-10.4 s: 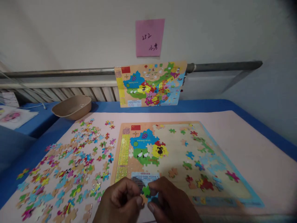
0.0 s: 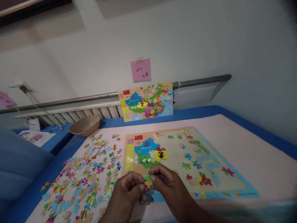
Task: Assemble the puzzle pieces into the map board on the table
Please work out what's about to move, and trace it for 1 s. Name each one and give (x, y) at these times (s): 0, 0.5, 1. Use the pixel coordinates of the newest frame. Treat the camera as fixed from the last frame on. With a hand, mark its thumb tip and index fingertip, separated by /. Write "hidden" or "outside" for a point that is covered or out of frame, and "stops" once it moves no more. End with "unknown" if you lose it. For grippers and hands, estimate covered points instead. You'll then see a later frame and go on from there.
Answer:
left hand: (150, 184)/(144, 186) (149, 182)/(143, 185) (145, 178)/(143, 181)
right hand: (150, 175)/(149, 177) (150, 177)/(148, 179) (149, 189)/(148, 184)

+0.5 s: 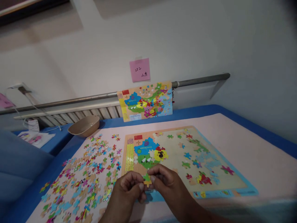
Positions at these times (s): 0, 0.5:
left hand: (148, 182)/(143, 184) (145, 177)/(142, 180)
right hand: (150, 176)/(148, 178) (149, 189)/(148, 184)

